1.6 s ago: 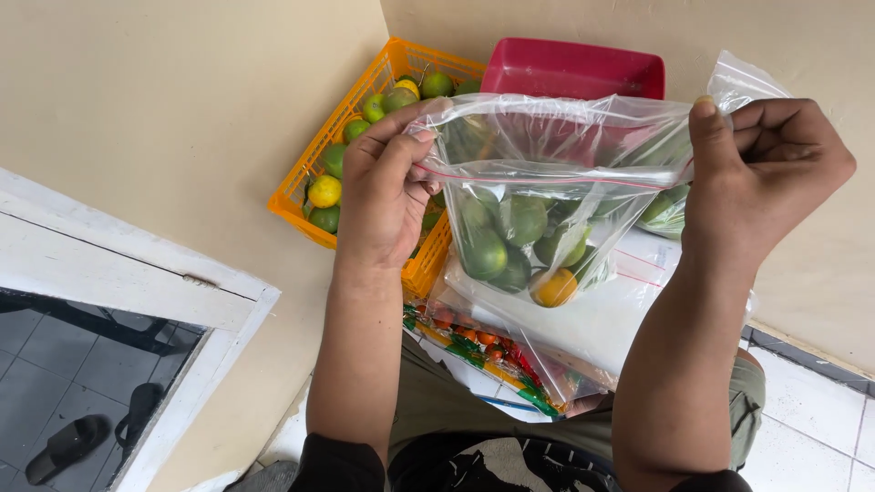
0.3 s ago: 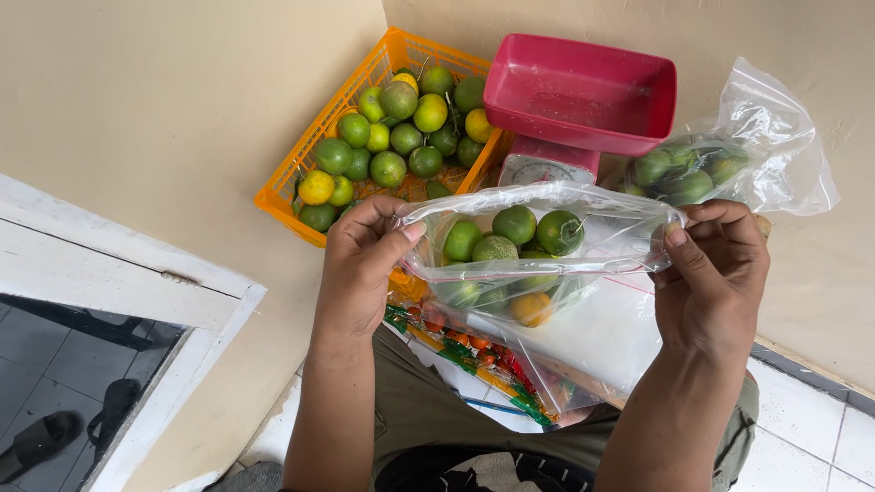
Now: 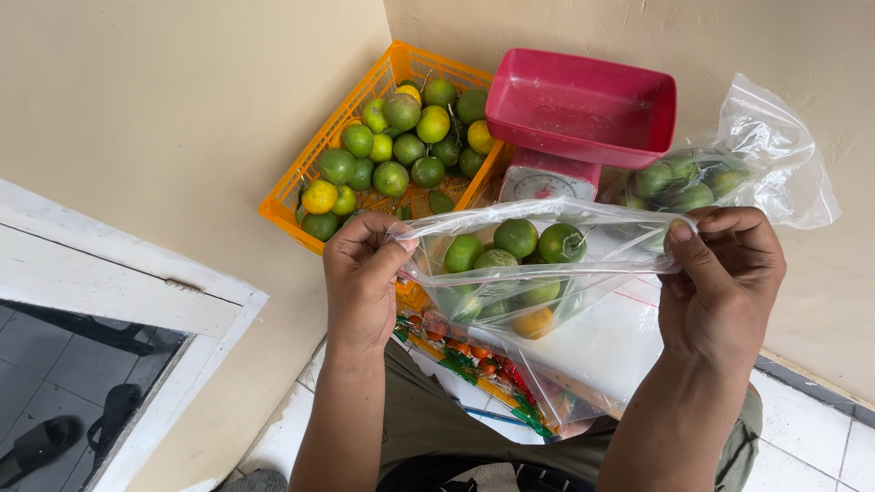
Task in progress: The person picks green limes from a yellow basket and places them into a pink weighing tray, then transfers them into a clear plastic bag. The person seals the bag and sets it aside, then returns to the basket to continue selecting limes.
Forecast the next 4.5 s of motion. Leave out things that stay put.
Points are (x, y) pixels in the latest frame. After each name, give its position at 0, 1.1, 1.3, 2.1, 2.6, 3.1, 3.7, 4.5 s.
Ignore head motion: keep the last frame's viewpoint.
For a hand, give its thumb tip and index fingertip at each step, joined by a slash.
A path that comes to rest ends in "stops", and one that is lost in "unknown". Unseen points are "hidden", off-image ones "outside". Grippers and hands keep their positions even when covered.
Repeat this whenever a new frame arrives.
left hand: (409, 242)/(406, 236) (456, 305)/(446, 307) (427, 287)/(425, 299) (417, 259)/(407, 224) (391, 259)/(378, 272) (377, 233)/(359, 263) (377, 223)/(379, 238) (405, 265)/(405, 227)
right hand: (675, 230)/(706, 237) (601, 271)/(626, 219) (611, 285)/(645, 232) (694, 217)/(694, 213) (674, 240)/(689, 231) (726, 233)/(748, 226) (745, 219)/(761, 243) (680, 292)/(672, 283)

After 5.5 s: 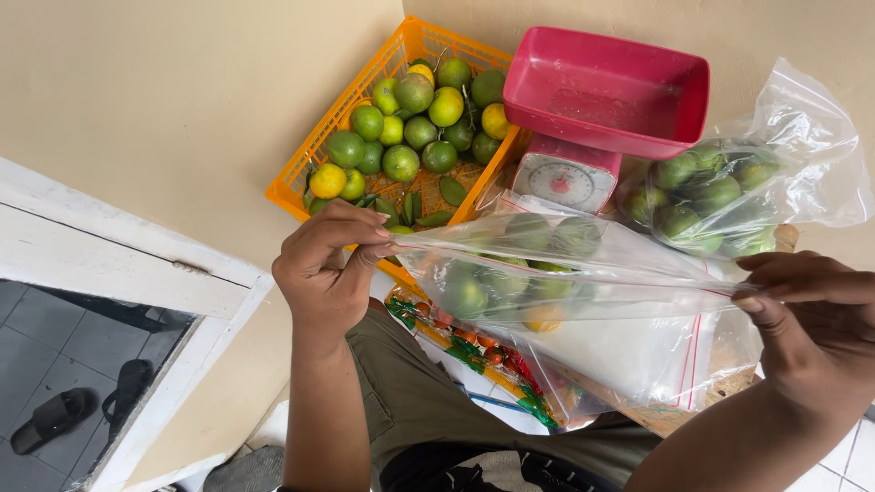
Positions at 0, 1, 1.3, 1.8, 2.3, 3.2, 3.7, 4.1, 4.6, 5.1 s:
clear zip bag of limes: (540, 273) (547, 252) (541, 253) (524, 258) (524, 255) (525, 255) (521, 255) (520, 254) (512, 261) (521, 259)
left hand: (388, 233)/(380, 237) (452, 275)/(448, 277) (461, 287)/(457, 283) (449, 281)/(445, 281) (467, 290)/(460, 287) (491, 311)/(480, 297) (482, 292)/(469, 286) (467, 290)/(461, 283) (423, 277)/(421, 278) (493, 274)/(505, 252)
right hand: (741, 291)/(773, 298) (474, 282)/(491, 277) (481, 278)/(486, 285) (486, 282)/(494, 283) (486, 294)/(494, 289) (519, 287)/(509, 298) (510, 286)/(523, 288) (502, 294)/(515, 294) (508, 287)/(518, 285) (529, 270)/(517, 278)

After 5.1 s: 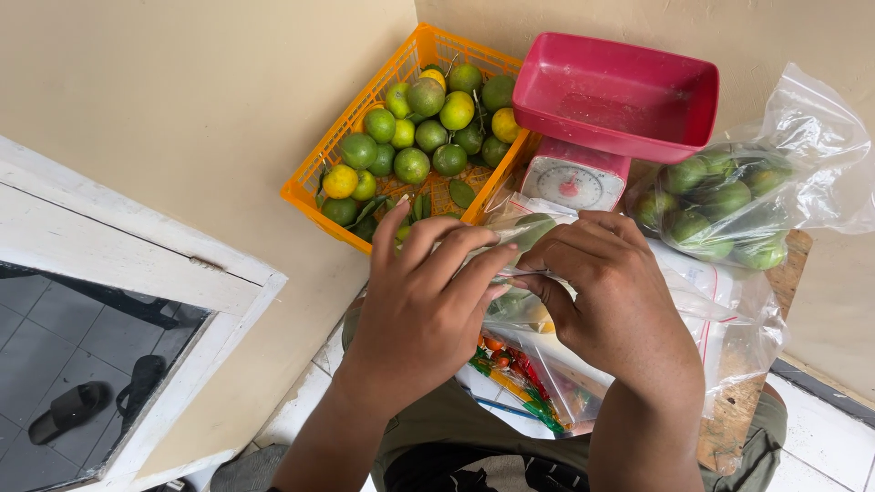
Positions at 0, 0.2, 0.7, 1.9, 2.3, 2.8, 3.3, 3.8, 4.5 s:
clear zip bag of limes: (526, 260) (523, 259) (536, 266) (557, 268) (559, 269) (562, 269) (570, 267) stops
left hand: (498, 274)/(511, 252) (482, 255)/(481, 278) (508, 250)/(492, 281) (512, 258)/(517, 287) (534, 258)/(526, 287) (536, 259)/(525, 290) (505, 265)/(526, 289) (521, 271)/(543, 290) (541, 263)/(558, 287)
right hand: (534, 272)/(522, 279) (526, 272)/(524, 277) (551, 269)/(562, 276) (570, 282)/(577, 283) (570, 280)/(577, 283) (576, 278)/(578, 286) (606, 284)/(607, 289) (610, 279)/(599, 288) (619, 281)/(602, 288)

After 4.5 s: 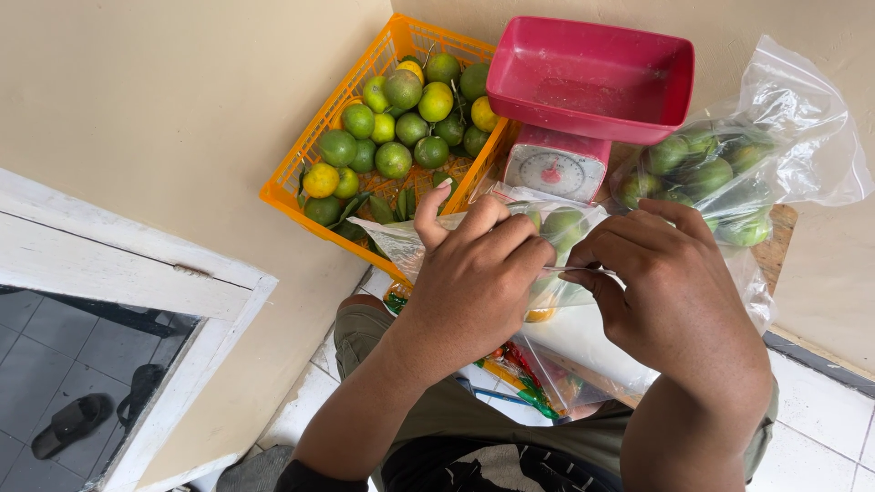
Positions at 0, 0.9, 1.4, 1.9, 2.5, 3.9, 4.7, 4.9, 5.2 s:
clear zip bag of limes: (547, 250) (533, 246) (533, 247) (534, 251) (536, 251) (542, 245) (495, 254) stops
left hand: (514, 253)/(531, 276) (503, 238)/(519, 262) (522, 253)/(527, 264) (504, 246)/(521, 268) (502, 249)/(532, 258) (535, 240)/(545, 258) (426, 230)/(335, 190) (446, 270)/(352, 205) (453, 270)/(379, 202)
right hand: (594, 266)/(577, 274) (566, 259)/(559, 263) (553, 262)/(555, 269) (565, 267)/(581, 269) (574, 268)/(592, 263) (591, 257)/(595, 257) (543, 253)/(571, 202) (570, 228)/(574, 228) (525, 280)/(568, 192)

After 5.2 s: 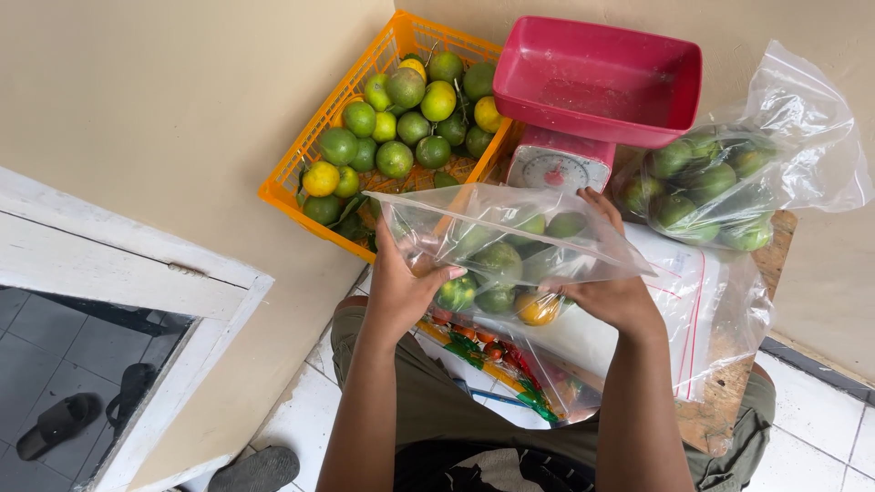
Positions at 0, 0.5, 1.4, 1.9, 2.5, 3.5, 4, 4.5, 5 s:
clear zip bag of limes: (506, 257) (517, 256) (621, 269) (726, 225) (712, 237) (696, 224) (700, 236) (684, 224) (681, 238)
left hand: (457, 274)/(382, 203) (474, 254)/(447, 218) (586, 235)/(578, 219) (735, 199)/(719, 170) (656, 200)/(683, 158) (679, 230)/(655, 162) (662, 239)/(651, 201) (648, 225)/(636, 184) (485, 190)/(473, 162)
right hand: (530, 285)/(574, 196) (548, 237)/(563, 219) (651, 234)/(657, 232) (754, 194)/(750, 199) (804, 198)/outside (686, 224)/(748, 191) (716, 218)/(782, 189) (662, 220)/(718, 185) (579, 213)/(591, 195)

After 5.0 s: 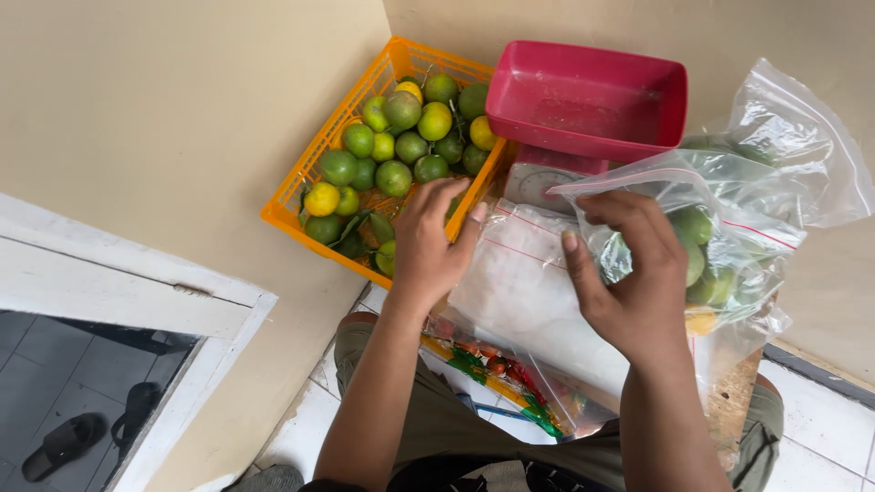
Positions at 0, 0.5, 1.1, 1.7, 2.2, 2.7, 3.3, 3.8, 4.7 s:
yellow lime: (321, 198) (321, 198) (321, 198) (336, 193) hidden hidden (395, 229) stops
green lime: (338, 167) (338, 167) (338, 167) (338, 167) (338, 167) (370, 206) (368, 213) (372, 251) (372, 251)
brownish green lime: (402, 109) (402, 109) (402, 109) (402, 109) (402, 109) (402, 109) (402, 109) (402, 109) (402, 151)
left hand: (479, 208)/(467, 181) (347, 214)/(348, 200) (350, 221)/(335, 193) (360, 224)/(324, 189) (375, 237)/(367, 224) (361, 226)/(356, 204) (367, 234)/(354, 197) (362, 222)/(363, 225) (366, 217)/(356, 205)
right hand: (569, 230)/(580, 212) (407, 259)/(370, 229) (390, 262)/(396, 223) (383, 224)/(400, 198) (396, 215)/(409, 193) (386, 234)/(398, 212) (428, 196)/(439, 169) (427, 194)/(442, 186) (419, 181)/(408, 145)

